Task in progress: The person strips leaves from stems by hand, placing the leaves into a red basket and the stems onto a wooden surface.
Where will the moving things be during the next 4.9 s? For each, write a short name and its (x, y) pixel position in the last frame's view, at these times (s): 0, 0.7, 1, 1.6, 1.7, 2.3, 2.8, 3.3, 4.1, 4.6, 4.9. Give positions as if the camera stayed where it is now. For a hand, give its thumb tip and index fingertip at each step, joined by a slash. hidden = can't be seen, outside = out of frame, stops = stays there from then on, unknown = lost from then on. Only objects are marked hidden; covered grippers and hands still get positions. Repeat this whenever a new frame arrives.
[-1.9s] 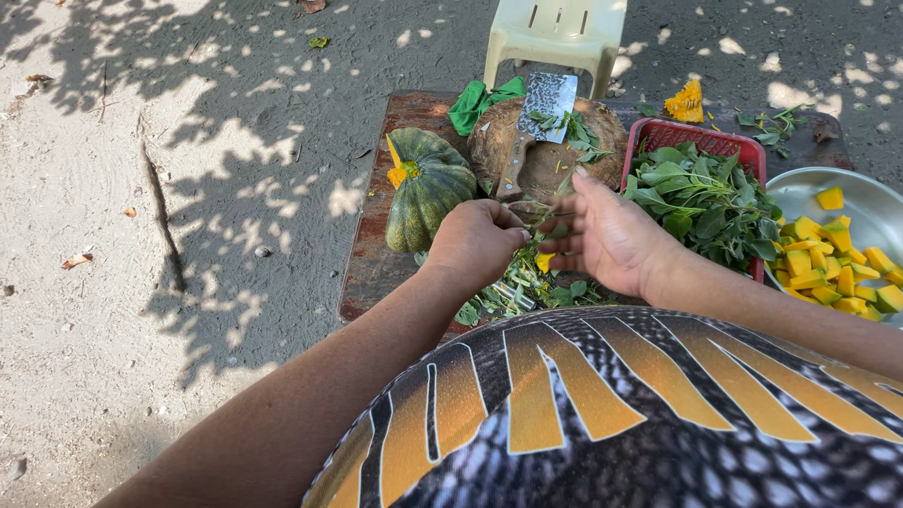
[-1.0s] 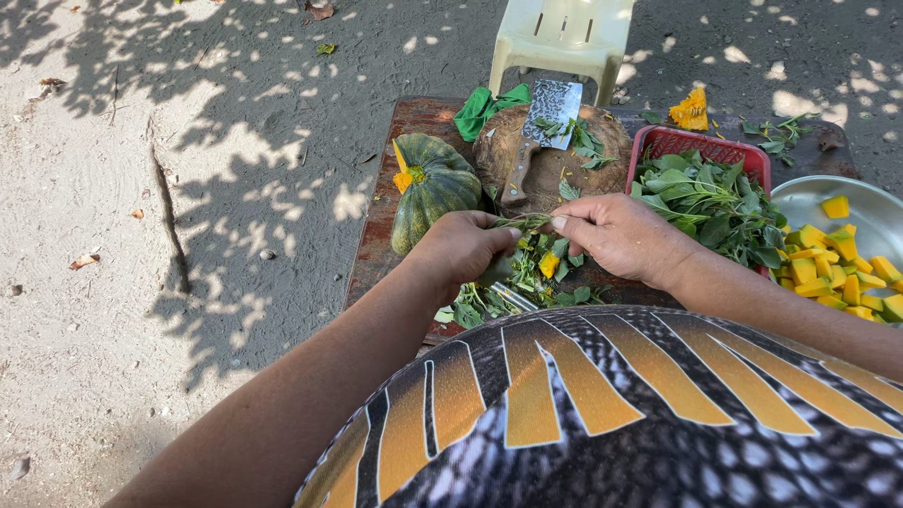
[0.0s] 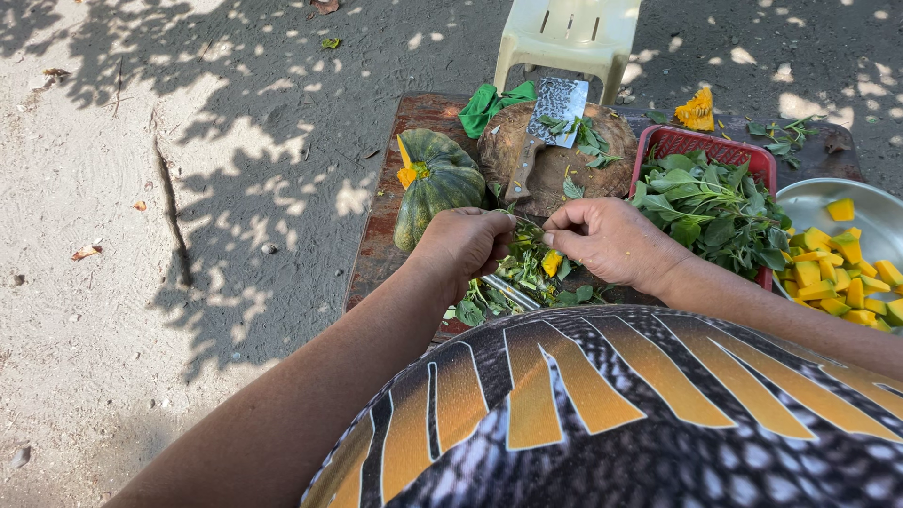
leafy green stem: (519, 219) (498, 214) (498, 202) (552, 200) (556, 202) (549, 200) (544, 200) (534, 199) (541, 201) (537, 202) (563, 194)
left hand: (510, 221)/(501, 233) (490, 218)/(485, 233) (500, 206)/(493, 222) (553, 170)/(566, 192) (544, 190)/(564, 217) (544, 194)/(544, 210) (536, 192)/(540, 209) (527, 188)/(530, 208) (533, 194)/(535, 214) (530, 191)/(533, 209) (555, 188)/(550, 205)
right hand: (546, 242)/(546, 245) (578, 208)/(576, 218) (554, 234)/(557, 239) (560, 217)/(567, 222) (569, 204)/(568, 212) (556, 209)/(560, 196) (556, 201)/(565, 191) (584, 202)/(591, 204) (567, 197)/(573, 201) (568, 199)/(561, 199) (574, 195)/(568, 211)

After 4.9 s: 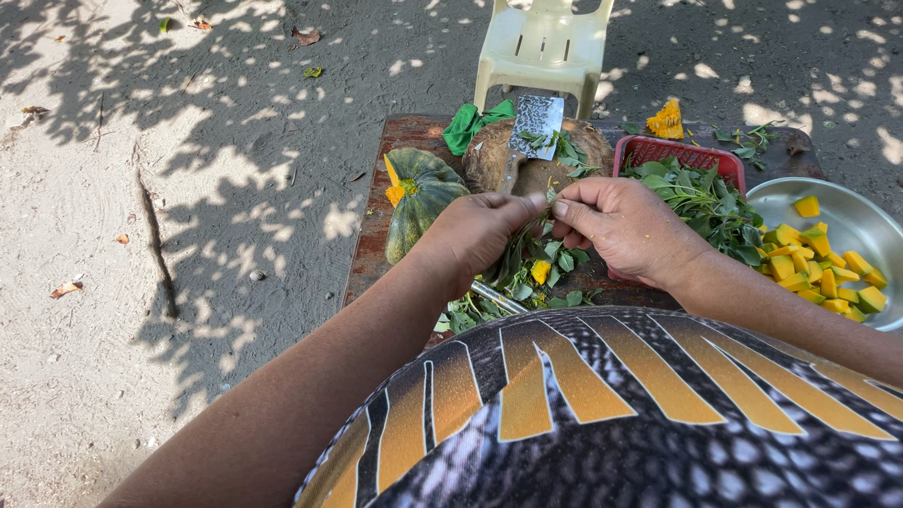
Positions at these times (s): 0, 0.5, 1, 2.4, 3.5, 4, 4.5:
leafy green stem: (545, 207) (538, 209) (546, 209) (542, 201) (548, 207) (552, 212) (554, 231)
left hand: (536, 202)/(533, 218) (533, 219)/(533, 228) (540, 216)/(544, 226) (532, 211)/(530, 214) (540, 212)/(542, 228) (543, 215)/(549, 225) (546, 241)/(551, 245)
right hand: (555, 208)/(550, 223) (551, 214)/(561, 202) (561, 201)/(564, 198) (574, 210)/(582, 214) (561, 215)/(571, 206) (567, 214)/(564, 216) (570, 236)/(560, 243)

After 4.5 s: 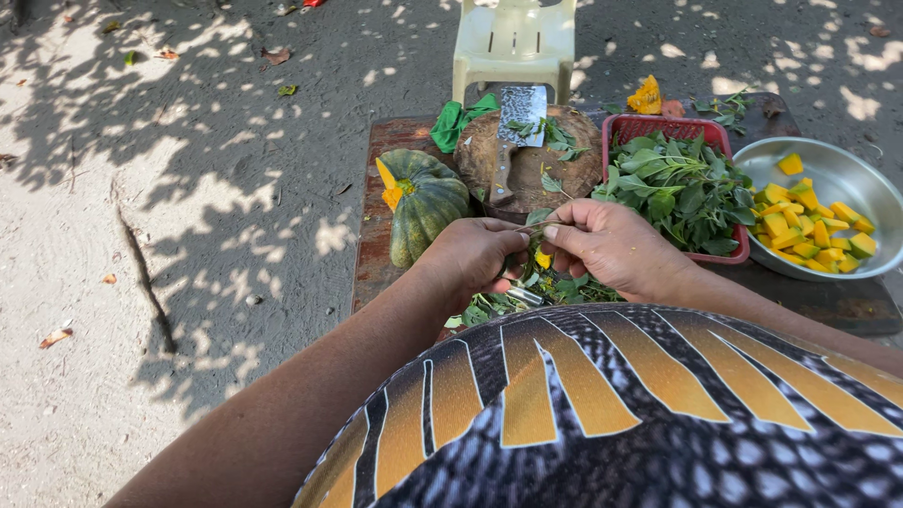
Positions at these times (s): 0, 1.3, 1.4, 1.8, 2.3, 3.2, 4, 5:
small thin leaf sprig: (550, 182) (550, 182) (530, 209) (546, 206) hidden hidden hidden hidden
small bunch of green leaves: (555, 135) (555, 135) (555, 135) (555, 135) (555, 135) (534, 106) hidden hidden
left hand: (526, 238)/(533, 241) (456, 251)/(461, 248) (450, 257)/(454, 247) (409, 276)/(414, 279) (430, 269)/(435, 275) (447, 261)/(450, 272) (535, 272)/(531, 278) (550, 209)/(561, 205)
right hand: (549, 231)/(541, 238) (596, 222)/(604, 205) (545, 246)/(549, 242) (524, 254)/(536, 240) (535, 202)/(538, 198) (524, 193)/(530, 190) (571, 237)/(596, 192) (605, 273)/(608, 250)

